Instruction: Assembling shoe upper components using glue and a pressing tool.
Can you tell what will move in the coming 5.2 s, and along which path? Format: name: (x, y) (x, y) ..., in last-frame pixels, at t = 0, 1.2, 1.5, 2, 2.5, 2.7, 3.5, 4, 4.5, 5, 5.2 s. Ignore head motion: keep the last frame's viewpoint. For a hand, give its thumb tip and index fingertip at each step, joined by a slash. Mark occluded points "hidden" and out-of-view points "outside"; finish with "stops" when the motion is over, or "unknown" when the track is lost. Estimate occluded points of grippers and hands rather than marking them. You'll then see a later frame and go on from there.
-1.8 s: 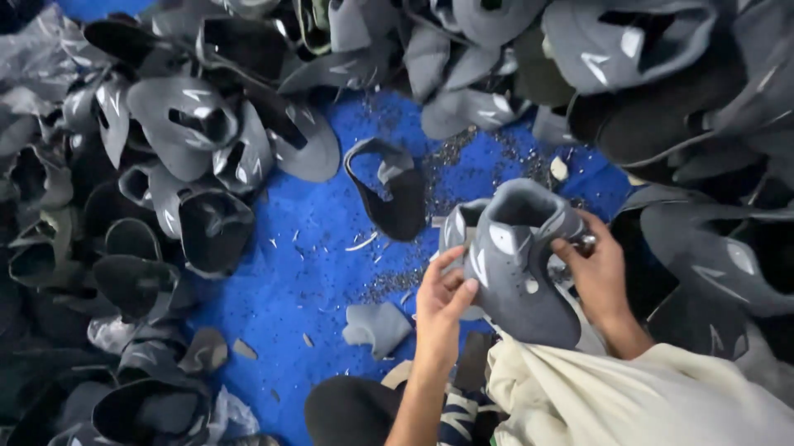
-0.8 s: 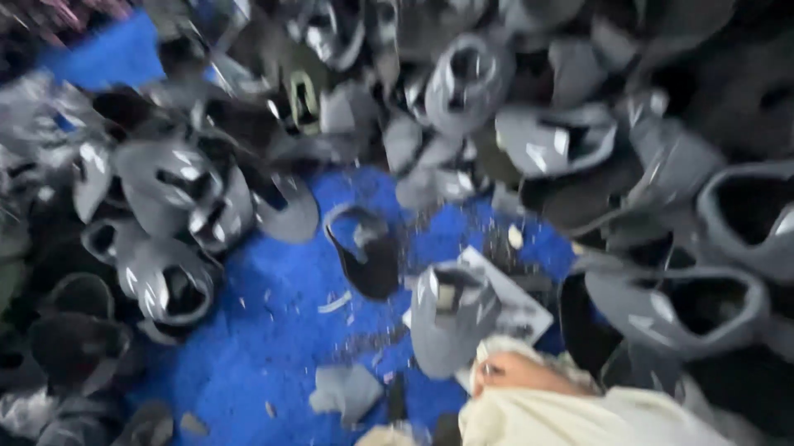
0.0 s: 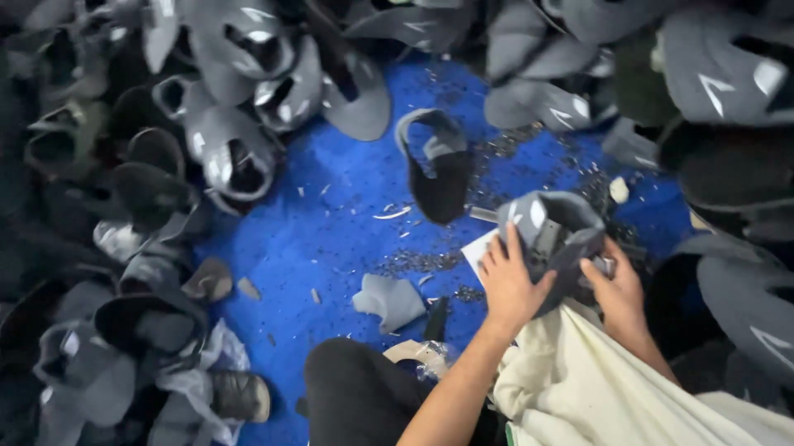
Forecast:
gray shoe upper with white logo: (552, 242) (464, 216) (464, 216) (464, 216) (533, 254) (559, 248) (581, 205) (567, 240) (580, 236) stops
flat metal striking bar with cloth-wrapped handle: (459, 409) (459, 409) (459, 409) (459, 409) (459, 409) (459, 409) (459, 409) (459, 409) (459, 409) (471, 383) (464, 283)
small metal hole punch: (603, 265) (489, 213) (523, 231) (586, 296) (602, 288) (610, 284) hidden hidden (593, 226) (566, 235) (566, 235)
left hand: (549, 274)/(501, 225) (544, 109)/(565, 105) outside outside (478, 310)/(478, 259) (512, 279)/(524, 246) (527, 229)/(562, 215) (525, 301)/(542, 283) (488, 394)/(491, 357) (492, 410)/(474, 347) (521, 375)/(479, 287)
right hand: (582, 266)/(594, 241) (569, 305)/(565, 302) (568, 306)/(563, 306) (574, 287)/(563, 293) (579, 265)/(576, 271) (613, 259)/(605, 272) (612, 221)/(599, 192) (579, 309)/(569, 281) (584, 229)/(580, 219) (561, 236)/(559, 239) (565, 238)/(557, 229)

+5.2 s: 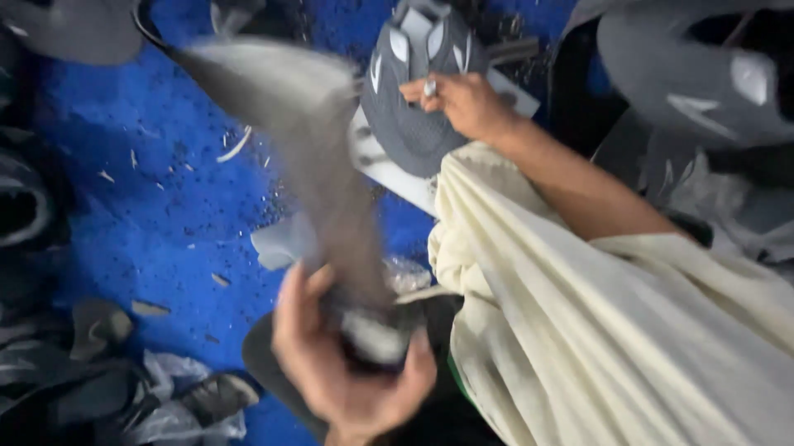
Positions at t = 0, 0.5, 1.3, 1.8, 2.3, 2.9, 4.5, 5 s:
flat metal striking bar with cloth-wrapped handle: (335, 229) (382, 202) (288, 227) (358, 169) (384, 173) (385, 219) (404, 234) (404, 234)
small metal hole punch: (429, 89) (456, 36) (441, 52) (450, 42) (446, 24) (495, 3) (694, 209) (760, 202)
left hand: (428, 327)/(327, 261) (424, 246)/(398, 243) (417, 246)/(373, 244) (434, 228)/(399, 224) (430, 223)/(399, 218) (420, 268)/(392, 256) (447, 263)/(439, 260) unknown
right hand: (429, 93)/(416, 88) (452, 40)/(446, 49) (433, 47)/(428, 57) (444, 33)/(439, 44) (443, 13)/(435, 31) (485, 2)/(471, 11) (648, 203)/(617, 204) unknown

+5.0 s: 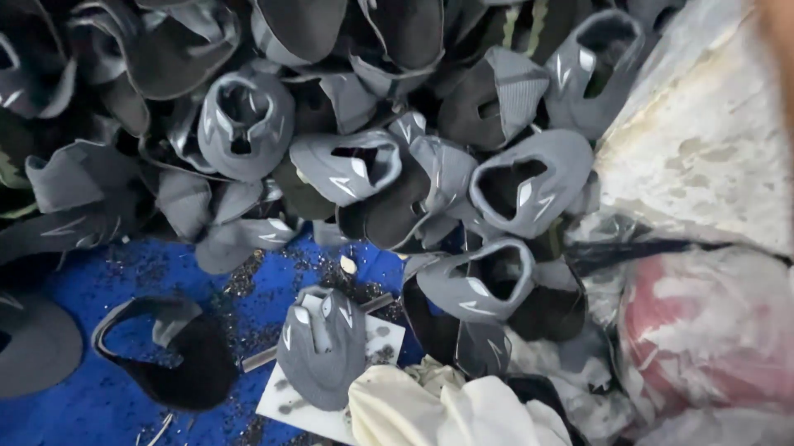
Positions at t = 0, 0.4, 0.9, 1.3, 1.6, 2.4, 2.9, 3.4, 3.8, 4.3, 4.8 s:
flat metal striking bar with cloth-wrapped handle: outside outside outside outside outside outside (325, 437) outside outside (283, 424) (294, 419)
small metal hole punch: (571, 370) (606, 363) (640, 358) (497, 335) (392, 318) (321, 350) (332, 349) (326, 354) (325, 329) (325, 321) (327, 315)

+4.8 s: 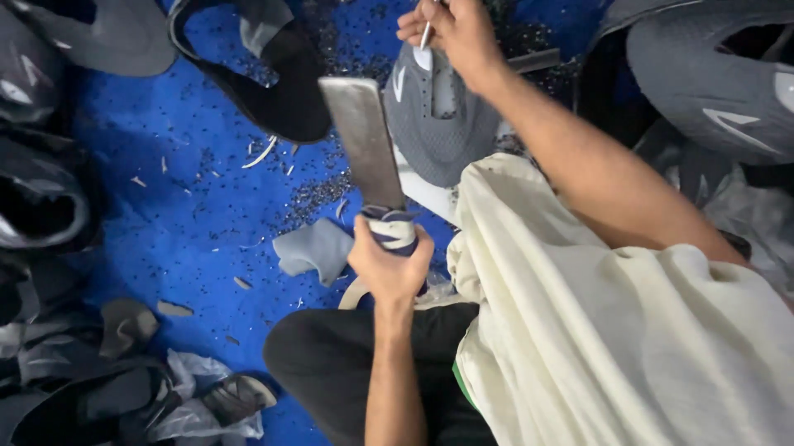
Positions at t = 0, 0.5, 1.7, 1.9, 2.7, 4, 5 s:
gray shoe upper with black lining: (252, 68) (252, 68) (225, 90) (285, 124) outside (418, 105) (411, 88)
flat metal striking bar with cloth-wrapped handle: (372, 171) (416, 120) (406, 323) stops
small metal hole punch: (428, 27) hidden (495, 65) (434, 116) hidden hidden hidden
left hand: (420, 225)/(389, 221) (432, 197)/(403, 180) (246, 137)/(229, 127) (300, 190)/(300, 159) (364, 40)/outside (403, 157)/(340, 129) (444, 178)/(425, 142)
right hand: (427, 13)/(422, 22) (418, 51)/(414, 43) (487, 68)/(474, 77) (415, 155)/(408, 88) (451, 1)/outside (509, 105)/(495, 70) (452, 141)/(447, 87)

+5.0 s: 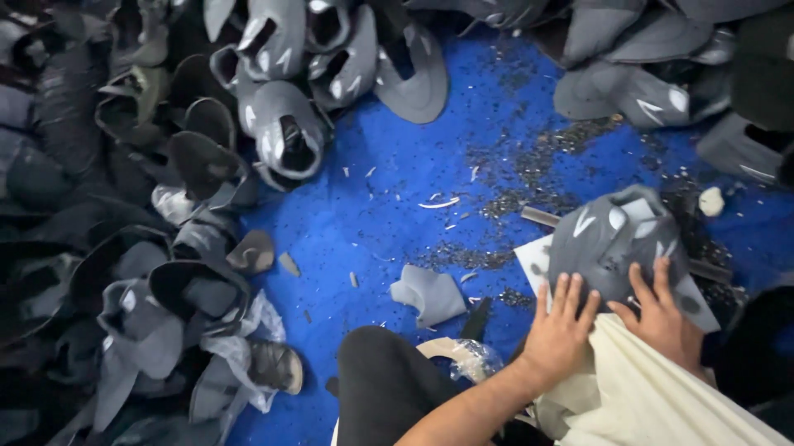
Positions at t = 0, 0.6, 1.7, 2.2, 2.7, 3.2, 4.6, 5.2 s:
gray shoe upper with black lining: (614, 250) (613, 252) (609, 253) (607, 251) (602, 246) (651, 269) stops
flat metal striking bar with cloth-wrapped handle: (528, 412) (528, 412) (528, 412) (528, 412) (528, 412) (528, 412) (533, 296) (569, 291)
small metal hole punch: hidden hidden hidden hidden hidden (702, 277) (661, 254) (667, 245)
left hand: (588, 329)/(593, 292) (587, 336)/(594, 299) (589, 344)/(594, 305) (586, 344)/(593, 304) (579, 351)/(583, 308) (515, 433)/(496, 373) (578, 374)/(554, 347) (585, 360)/(564, 336)
right hand: (610, 307)/(633, 267) (616, 312)/(634, 271) (615, 311)/(629, 270) (613, 312)/(628, 271) (617, 309)/(627, 272) (689, 277)/(684, 269) (649, 250)/(642, 251) (657, 242)/(651, 249)

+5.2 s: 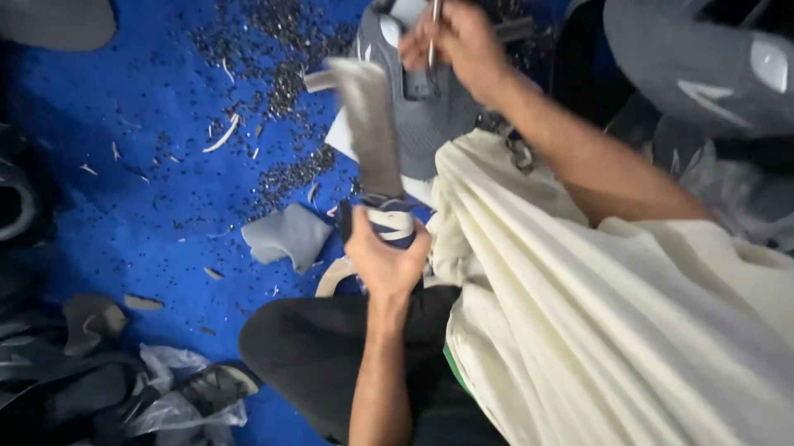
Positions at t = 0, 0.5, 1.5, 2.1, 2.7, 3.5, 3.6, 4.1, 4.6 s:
flat metal striking bar with cloth-wrapped handle: (375, 159) (402, 157) (341, 177) (376, 178) (319, 377) (374, 159) (348, 164) (374, 161) (379, 131)
small metal hole punch: (434, 32) (434, 43) (436, 23) (442, 8) (385, 66) (389, 64) (396, 31) (398, 42) (436, 21)
left hand: (422, 223)/(392, 214) (429, 212)/(399, 192) (414, 237)/(378, 231) (416, 221)/(388, 210) (383, 313)/(328, 309) (404, 210)/(376, 204) (400, 222)/(370, 218) (409, 209)/(378, 200) (405, 196)/(372, 191)
right hand: (424, 34)/(424, 47) (435, 44)/(419, 39) outside/(428, 13) outside/(444, 7) (381, 77)/(377, 83) (390, 67)/(381, 66) (387, 29)/(383, 38) (386, 41)/(380, 42) (384, 50)/(370, 41)

